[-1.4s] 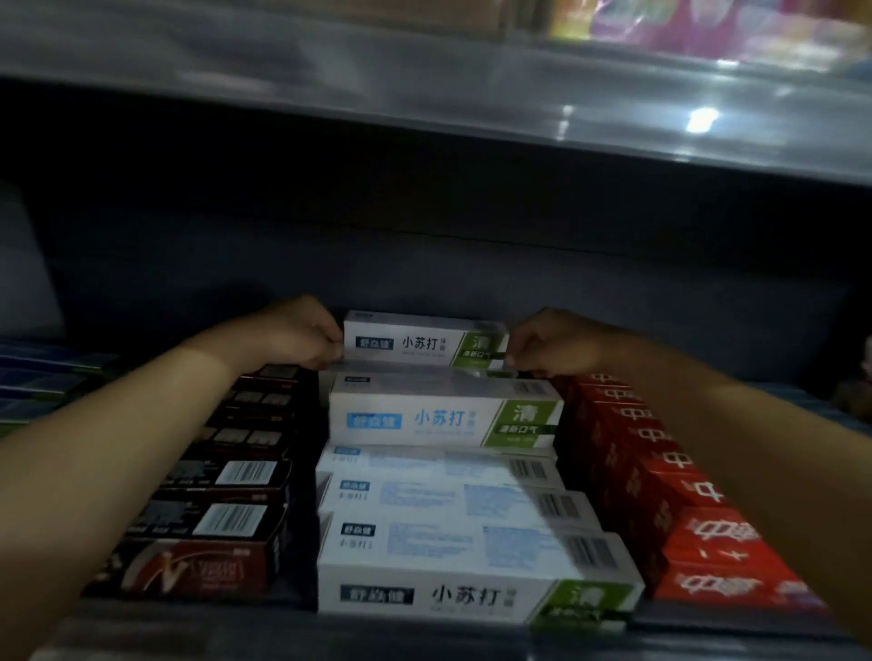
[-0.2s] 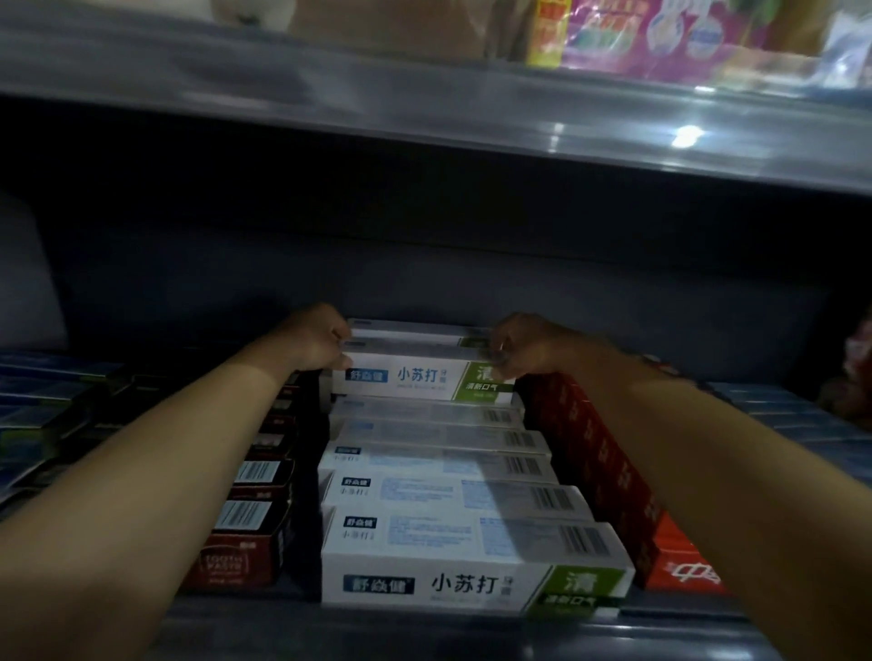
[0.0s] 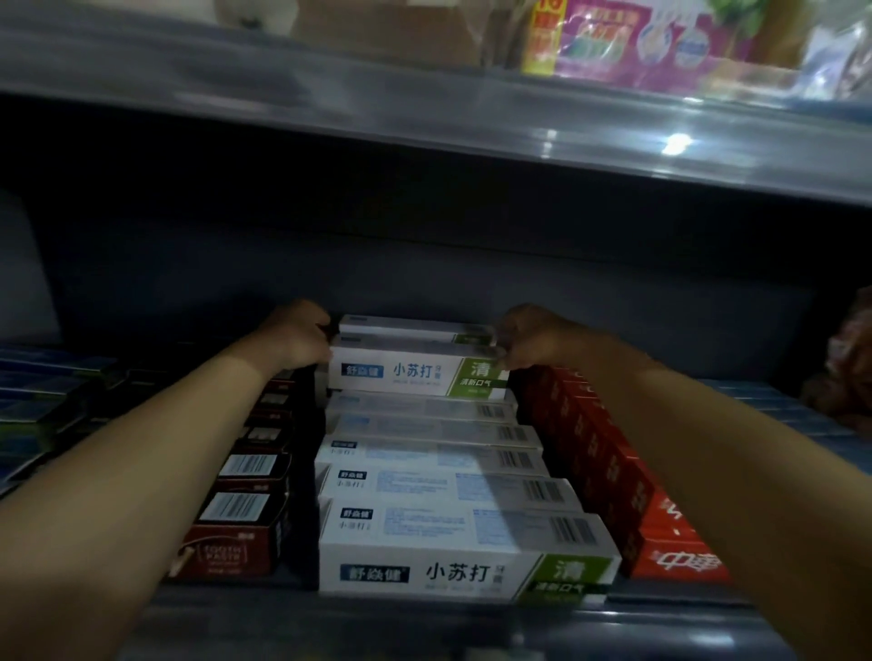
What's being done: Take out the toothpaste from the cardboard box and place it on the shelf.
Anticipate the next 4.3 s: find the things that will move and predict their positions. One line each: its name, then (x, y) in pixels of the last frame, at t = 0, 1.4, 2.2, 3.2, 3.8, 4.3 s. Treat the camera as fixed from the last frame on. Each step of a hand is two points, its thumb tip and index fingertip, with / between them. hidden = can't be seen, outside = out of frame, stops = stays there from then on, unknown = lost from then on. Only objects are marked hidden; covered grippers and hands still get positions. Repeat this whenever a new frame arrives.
left hand: (328, 357)/(328, 342) (319, 361)/(327, 369) (344, 372)/(337, 360) (341, 387)/(346, 378) (344, 398)/(345, 390) (327, 413)/(332, 409)
right hand: (501, 368)/(502, 348) (512, 403)/(512, 402) (501, 377)/(500, 372) (518, 398)/(522, 404) (512, 411)/(506, 413) (530, 432)/(527, 431)

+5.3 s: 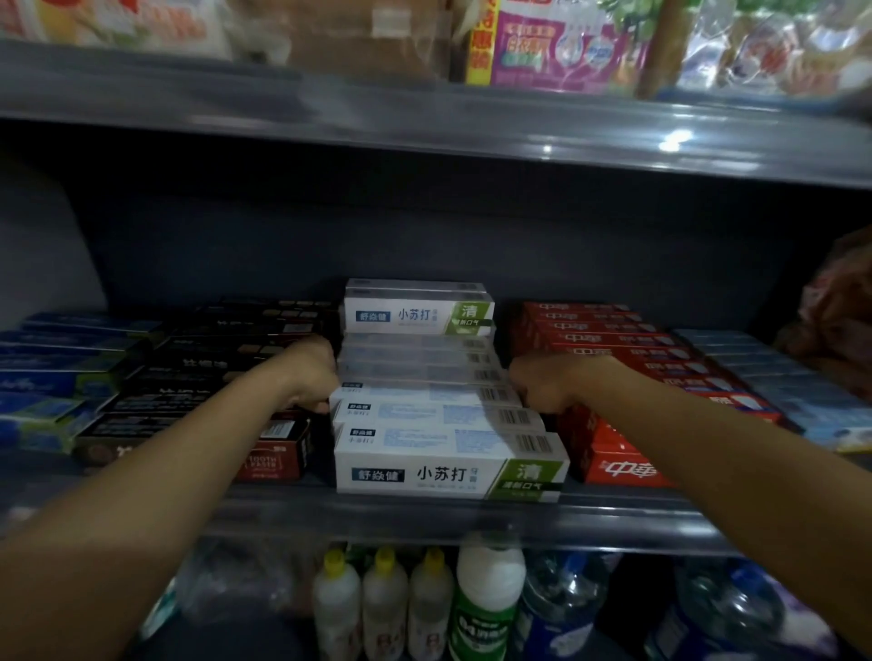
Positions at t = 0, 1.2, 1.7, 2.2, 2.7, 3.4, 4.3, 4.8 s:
left hand: (347, 408)/(345, 398) (317, 410)/(332, 407) (315, 445)/(333, 430) (331, 484)/(330, 446) (320, 460)/(339, 433) (356, 325)/(353, 316) (342, 320)/(347, 309) (342, 330)/(357, 323)
right hand: (529, 402)/(523, 400) (548, 423)/(536, 420) (546, 474)/(534, 439) (534, 483)/(523, 436) (546, 475)/(521, 428) (504, 339)/(502, 339) (490, 350)/(489, 342) (489, 351)/(481, 344)

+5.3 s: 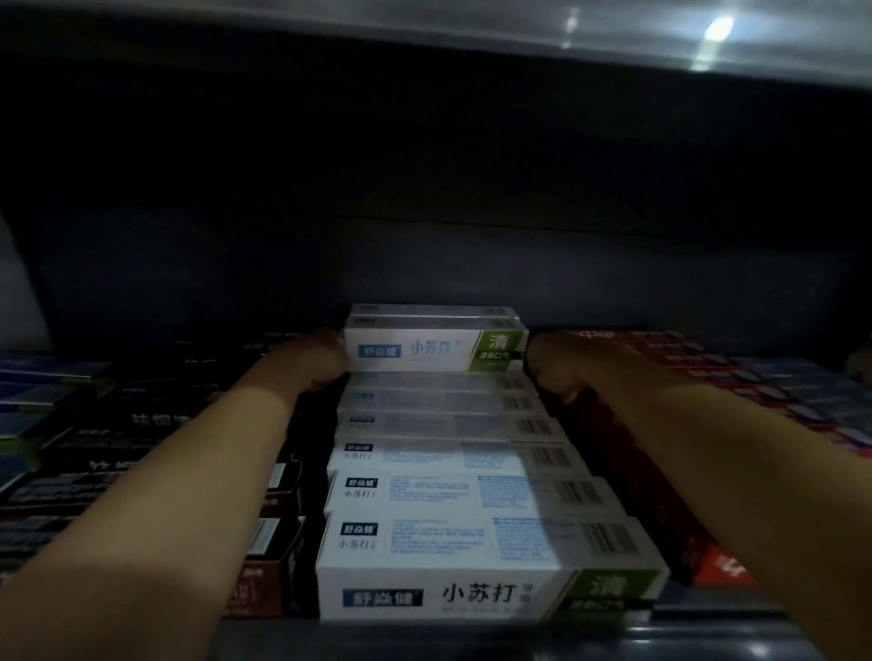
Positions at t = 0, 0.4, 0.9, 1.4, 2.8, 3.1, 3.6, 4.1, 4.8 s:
bunch of black and red toothpaste boxes: (150, 433) (150, 433) (150, 433) (150, 433) (89, 513) (105, 492) (112, 468) (171, 437) (196, 429)
left hand: (350, 358)/(350, 358) (339, 353)/(345, 353) (437, 434)/(454, 416) (335, 569)/(364, 516) (13, 547)/(31, 493) (38, 514)/(59, 467) (38, 478)/(96, 430) (102, 360)/(131, 347) (155, 356)/(159, 365)
right hand: (530, 381)/(527, 376) (555, 373)/(564, 383) (600, 415)/(597, 426) (640, 464)/(629, 473) (220, 560)/(232, 507) (228, 524)/(241, 477) (229, 507)/(254, 456) (273, 371)/(284, 360) (302, 368)/(313, 349)

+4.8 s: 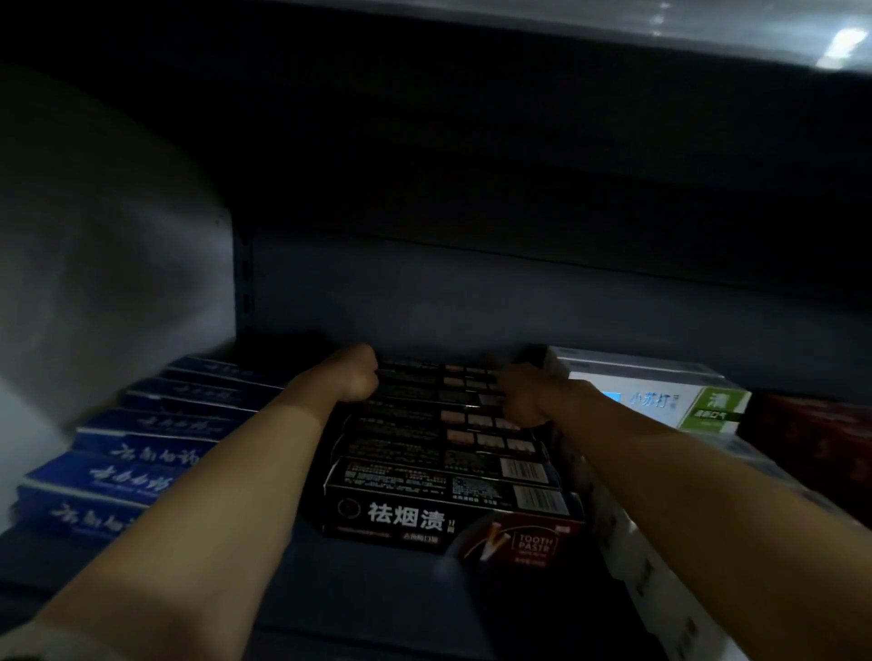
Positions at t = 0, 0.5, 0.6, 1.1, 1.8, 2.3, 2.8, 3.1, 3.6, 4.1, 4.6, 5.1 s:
white and green toothpaste box: (638, 360) (638, 360) (638, 360) (638, 360) (638, 360) (638, 360) (638, 360) (638, 360) (638, 360) (638, 360) (638, 360) (620, 359)
white and green toothpaste box with blue lettering: (651, 395) (651, 395) (651, 395) (651, 395) (651, 395) (651, 395) (651, 395) (651, 395) (651, 395) (651, 395) (633, 398) (624, 395)
bunch of black and red toothpaste boxes: (447, 461) (425, 466) stops
bunch of blue toothpaste boxes: (157, 443) (157, 443) (157, 443) (227, 456) (232, 436) (234, 429) (233, 429) (246, 430) stops
left hand: (361, 380)/(370, 390) (331, 371)/(345, 375) (306, 370)/(332, 382) (64, 525)/(155, 474) (146, 493)/(159, 430) (159, 474)/(144, 453) (170, 481)/(150, 453) (258, 439)/(259, 407) (663, 525)/(640, 502) (637, 455)/(629, 454) (556, 380)/(538, 377) (538, 371)/(528, 364)
right hand: (503, 406)/(502, 387) (483, 385)/(475, 365) (456, 386)/(445, 369) (293, 502)/(310, 482) (296, 459)/(302, 446) (297, 426)/(287, 424) (309, 424)/(302, 425) (349, 427)/(339, 415) (821, 484)/(764, 442) outside (702, 410)/(661, 375) (694, 395)/(670, 376)

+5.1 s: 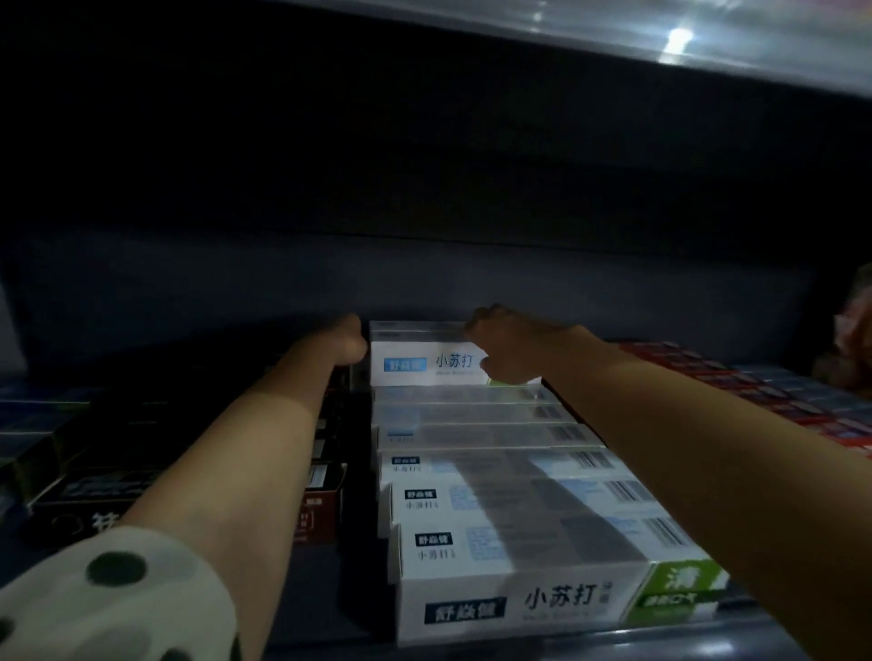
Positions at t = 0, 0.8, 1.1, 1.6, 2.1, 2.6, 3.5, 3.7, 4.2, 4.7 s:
white and green toothpaste box: (436, 326) (438, 326) (442, 325) (454, 328) stops
bunch of red toothpaste boxes: (708, 382) (708, 382) (708, 382) (708, 382) (708, 382) (708, 382) (708, 382) (708, 382) (735, 455) (741, 458)
left hand: (361, 347)/(357, 341) (366, 369)/(366, 353) (361, 370)/(366, 352) (378, 365)/(381, 356) (361, 373)/(377, 365) (370, 356)/(369, 348) (752, 461)/(773, 436) (821, 507)/(799, 466) (766, 545)/(695, 446) (774, 536)/(726, 464)
right hand: (486, 351)/(473, 336) (488, 357)/(472, 341) (493, 356)/(475, 339) (560, 355)/(549, 340) (550, 375)/(542, 348) (559, 357)/(552, 333) (855, 479)/(801, 465) outside outside outside/(868, 434)

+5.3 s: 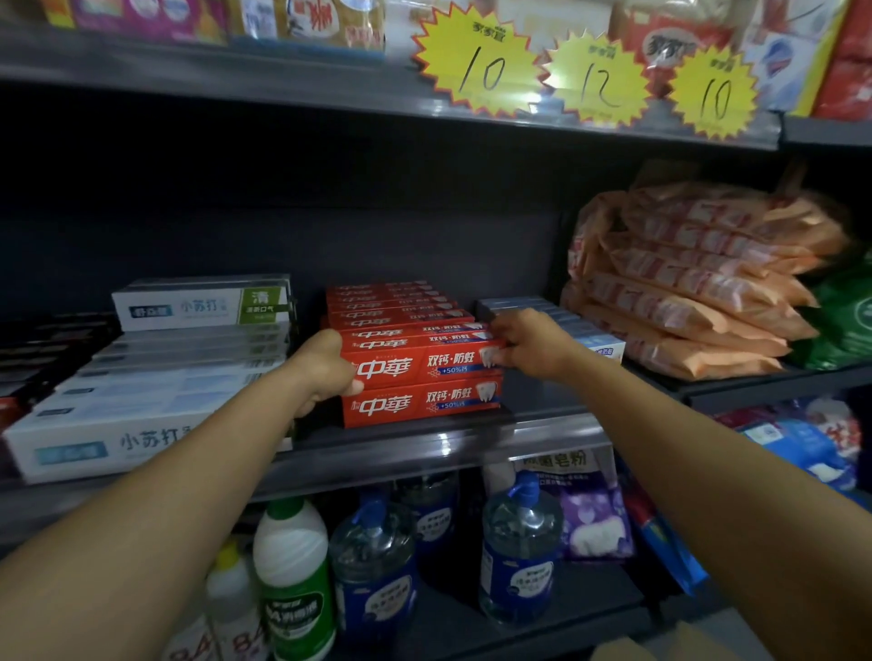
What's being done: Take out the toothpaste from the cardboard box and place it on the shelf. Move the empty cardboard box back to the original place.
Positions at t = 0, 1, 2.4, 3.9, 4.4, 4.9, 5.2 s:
left hand: (361, 387)/(360, 357) (309, 370)/(318, 335) (364, 302)/(373, 292) outside unknown
right hand: (483, 356)/(488, 337) (492, 335)/(488, 322) (518, 324)/(503, 318) outside outside outside unknown

